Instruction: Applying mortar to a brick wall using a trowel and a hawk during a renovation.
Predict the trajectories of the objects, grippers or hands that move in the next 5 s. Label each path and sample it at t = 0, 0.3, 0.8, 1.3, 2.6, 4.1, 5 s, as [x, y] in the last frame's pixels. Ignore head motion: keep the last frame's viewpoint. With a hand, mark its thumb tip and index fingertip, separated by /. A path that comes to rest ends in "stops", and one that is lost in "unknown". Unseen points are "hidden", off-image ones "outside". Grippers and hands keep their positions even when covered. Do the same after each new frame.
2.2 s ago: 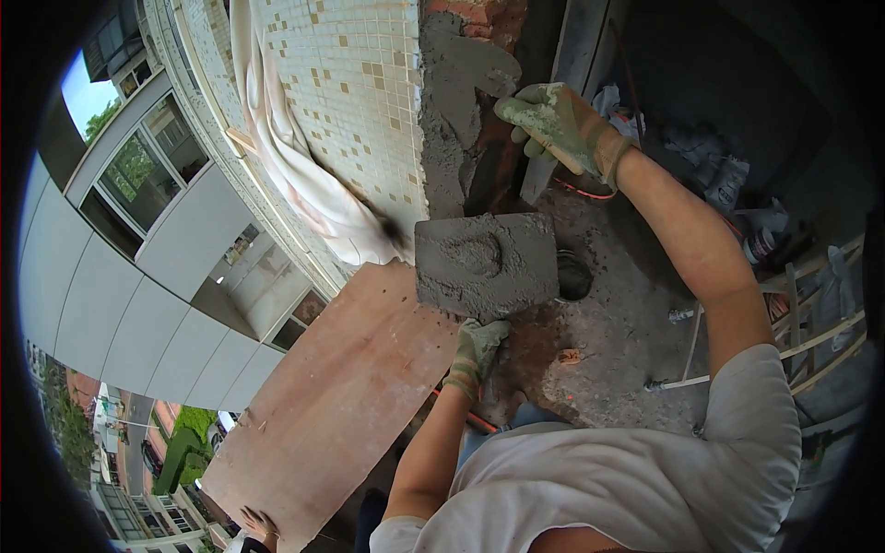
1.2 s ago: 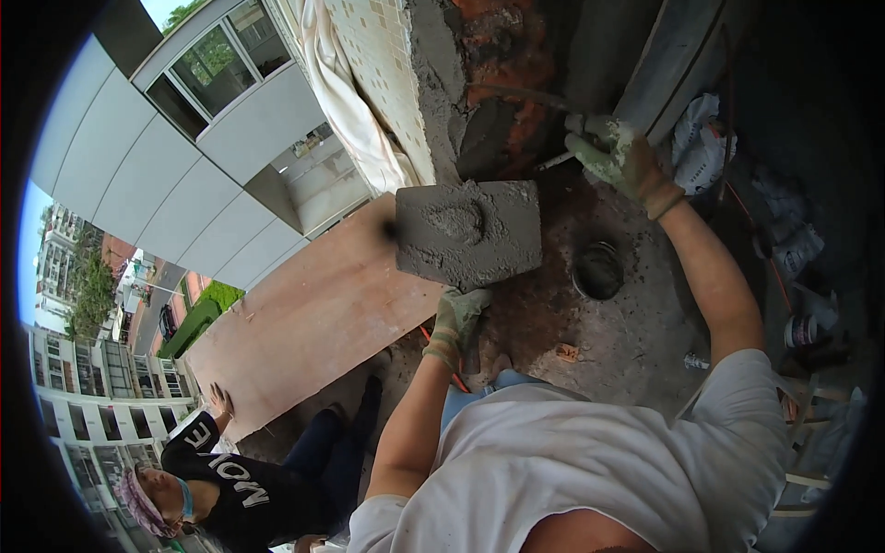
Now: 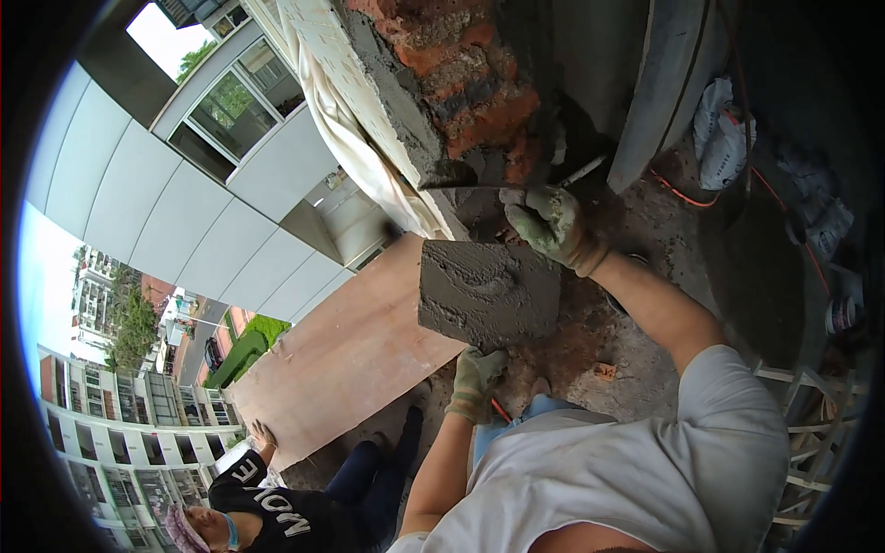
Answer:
pointed steel trowel: [477, 188] [479, 141] [514, 259] [495, 282] [455, 131] [532, 123] [662, 372]
mortar hawk board: [488, 292] [465, 282] [486, 278] [489, 307] [481, 298] [457, 318] [567, 327]
left hand: [504, 350]/[505, 349] [495, 339]/[492, 340] [508, 335]/[508, 334] [479, 361]/[480, 355] [478, 361]/[484, 355] [486, 370]/[484, 374] [572, 369]/[570, 369]
right hand: [513, 213]/[510, 197] [513, 164]/[505, 171] [556, 275]/[558, 266] [523, 315]/[532, 299] [462, 198]/[495, 197] [566, 147]/[564, 140] [663, 390]/[666, 397]

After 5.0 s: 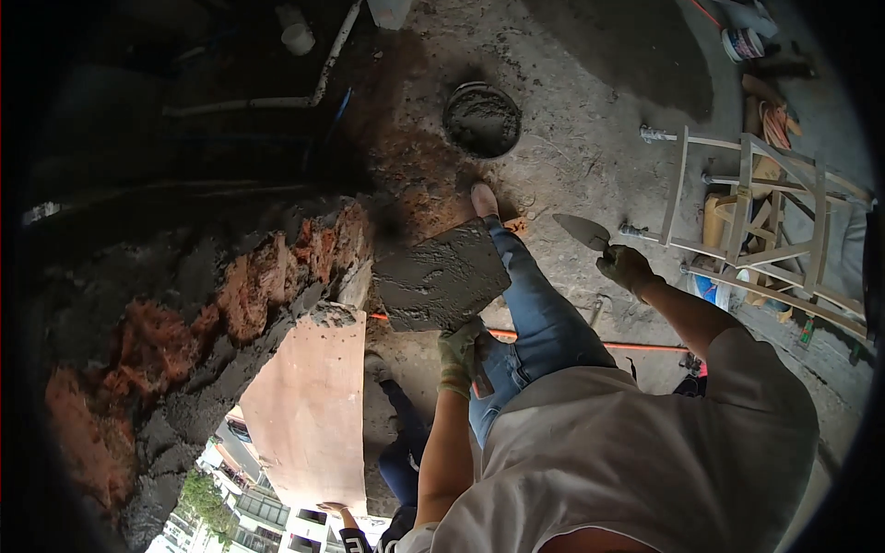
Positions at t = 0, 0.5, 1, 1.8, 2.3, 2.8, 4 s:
pointed steel trowel: [588, 234] [491, 111] [484, 118] [489, 145] [489, 145] [498, 172] [532, 391]
mortar hawk board: [440, 278] [465, 209] [474, 192] [466, 195] [471, 190] [461, 199] [491, 308]
left hand: [480, 323]/[478, 327] [484, 238]/[482, 243] [469, 227]/[466, 229] [462, 224]/[460, 227] [465, 219]/[463, 223] [456, 230]/[457, 232] [539, 361]/[536, 358]
right hand: [601, 259]/[608, 261] [507, 125]/[509, 123] [510, 114]/[514, 113] [514, 161]/[514, 161] [506, 164]/[503, 165] [509, 204]/[507, 197] [596, 386]/[598, 365]

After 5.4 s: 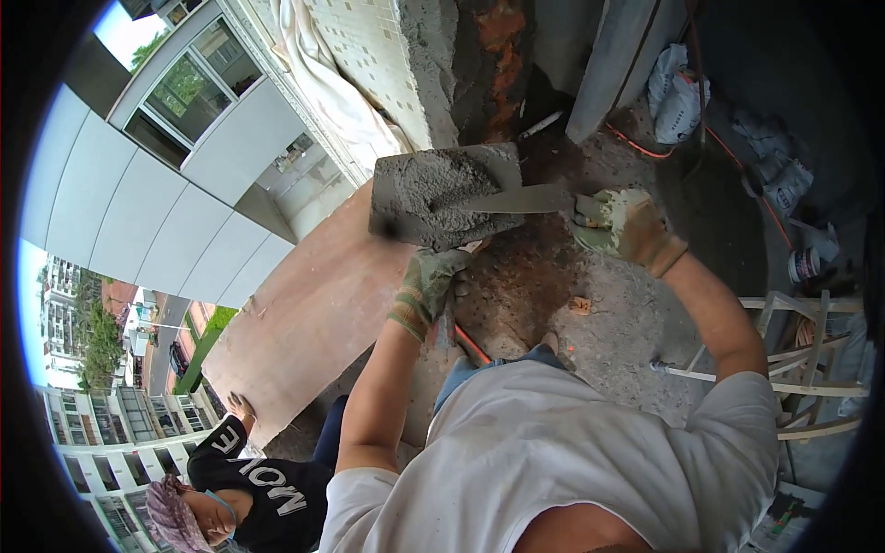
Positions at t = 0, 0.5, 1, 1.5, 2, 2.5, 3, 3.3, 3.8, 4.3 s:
pointed steel trowel: [528, 200] [477, 207] [378, 20] outside outside [437, 125] [443, 143] [451, 134] [466, 30] outside
mortar hawk board: [447, 195] [435, 188] [411, 187] [414, 179] [408, 178] [407, 157] [445, 189] [441, 168] [459, 190] [468, 155]
left hand: [471, 254]/[464, 258] [457, 259]/[458, 255] [430, 250]/[418, 250] [425, 248]/[415, 245] [421, 241]/[420, 240] [419, 224]/[415, 226] [442, 257]/[446, 247] [433, 243]/[437, 234] [464, 259]/[463, 255] [494, 219]/[489, 220]
right hand: [576, 233]/[579, 217] [528, 222]/[520, 196] [414, 92]/[415, 62] outside [445, 64]/[448, 71] [485, 163]/[493, 145] [465, 198]/[480, 187] [509, 171]/[503, 149] [491, 79]/[493, 63] outside/[517, 1]

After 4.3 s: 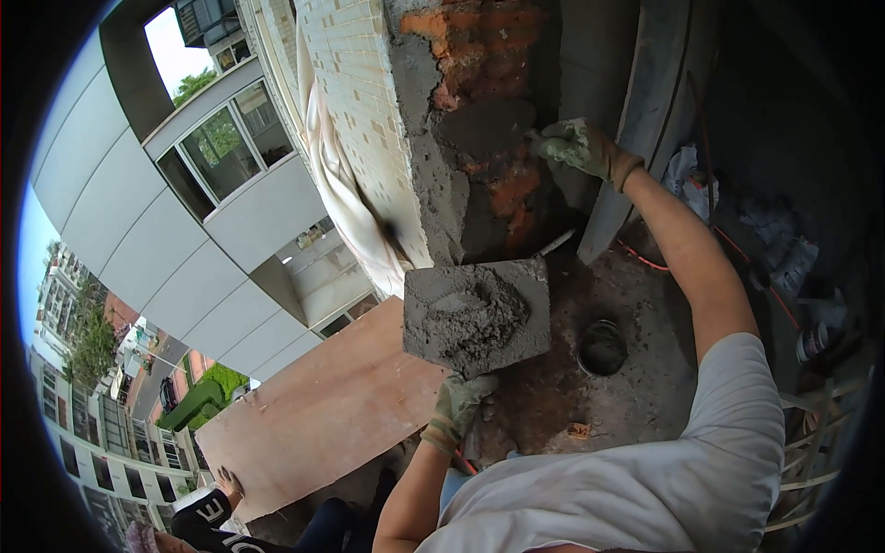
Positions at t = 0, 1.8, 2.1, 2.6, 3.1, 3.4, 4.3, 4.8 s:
pointed steel trowel: [498, 129] [493, 105] [515, 98] [500, 163] [492, 78] [473, 293] [489, 305] [452, 181]
mortar hawk board: [476, 315] [487, 313] [487, 312] [482, 305] [472, 317] [452, 316] [464, 318] [450, 343]
left hand: [495, 380]/[490, 380] [505, 378]/[504, 371] [509, 375]/[505, 368] [496, 371]/[493, 369] [478, 382]/[475, 380] [460, 378]/[458, 377] [452, 389]/[456, 382] [447, 408]/[453, 400]
right hand: [545, 148]/[538, 149] [537, 92]/[547, 87] [564, 79]/[565, 86] [538, 220]/[546, 224] [499, 138]/[510, 137] [507, 346]/[510, 330] [521, 348]/[529, 328] [450, 235]/[454, 238]

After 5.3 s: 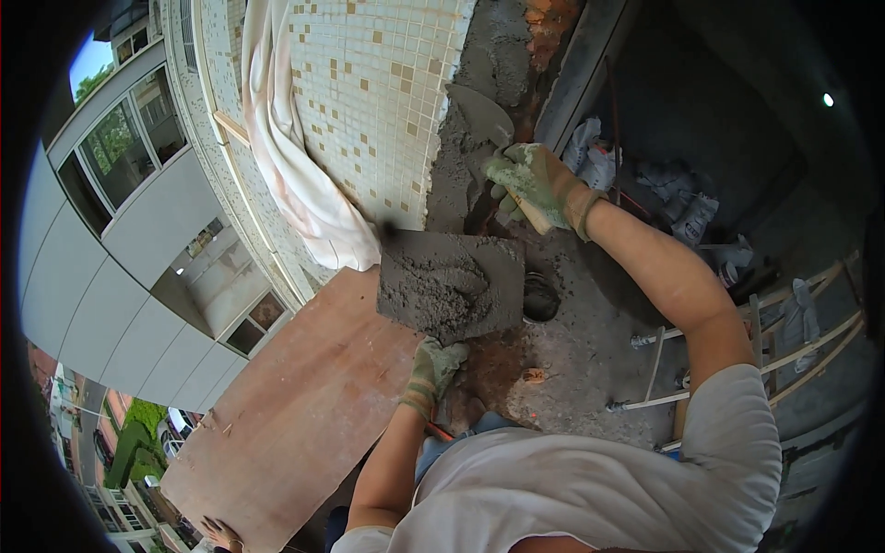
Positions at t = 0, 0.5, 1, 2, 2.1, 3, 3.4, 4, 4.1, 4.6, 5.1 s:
pointed steel trowel: [485, 120] [529, 36] [490, 151] [486, 158] [475, 170] [513, 96] [509, 163] [517, 283] [522, 290] [545, 220] [567, 179]
mortar hawk board: [451, 285] [457, 285] [450, 295] [450, 294] [450, 295] [450, 299] [446, 296] [470, 268] [477, 255] [481, 261] [513, 260]
left hand: [469, 351]/[467, 339] [473, 350]/[470, 344] [466, 358]/[463, 341] [468, 360]/[469, 354] [467, 360]/[466, 354] [463, 359]/[459, 355] [461, 357]/[461, 350] [500, 322]/[496, 319] [506, 322]/[500, 321] [504, 320]/[499, 315] [534, 319]/[526, 319]
right hand: [492, 161]/[491, 162] [559, 77]/[536, 84] [517, 175]/[501, 189] [517, 184]/[499, 198] [504, 192]/[490, 205] [527, 138]/[533, 150] [543, 229]/[537, 217] [550, 306]/[546, 293] [567, 297]/[565, 282] [584, 255]/[579, 249] [589, 190]/[590, 166]

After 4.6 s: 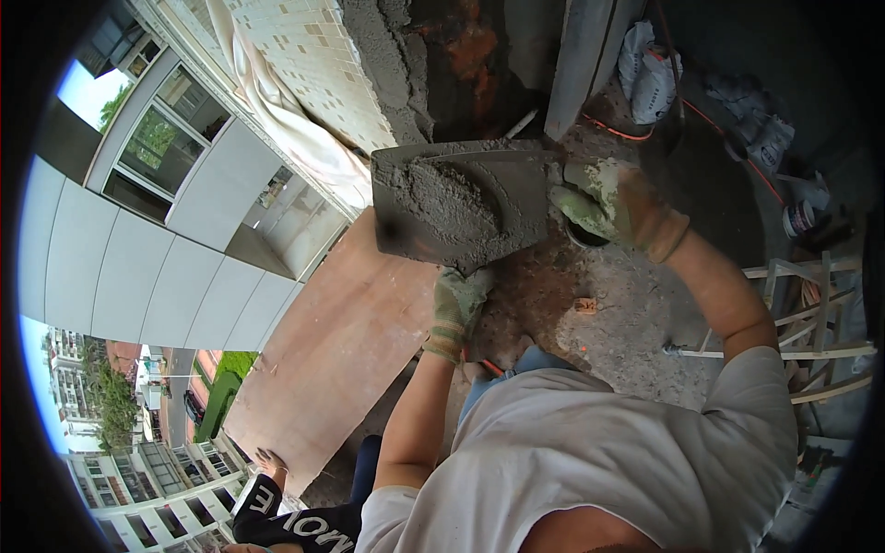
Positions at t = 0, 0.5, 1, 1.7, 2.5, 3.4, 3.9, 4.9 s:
pointed steel trowel: [505, 155] [508, 101] outside [500, 122] [514, 125] outside [466, 37] [483, 41]
mortar hawk board: [460, 203] [501, 199] [475, 182] [482, 183] [471, 174] [479, 180] stops
left hand: [488, 270]/[487, 262] [525, 268]/[518, 267] [526, 235]/[520, 235] [532, 228]/[530, 231] [510, 241]/[503, 237] [527, 231]/[524, 227] [531, 226]/[533, 229] [533, 236]/[531, 239]
right hand: [561, 197]/[560, 188] [550, 110]/[546, 76] [459, 1]/[443, 20] [551, 144]/[554, 134] [562, 132]/[561, 117] outside [516, 61]/[518, 61] [529, 72]/[525, 61]

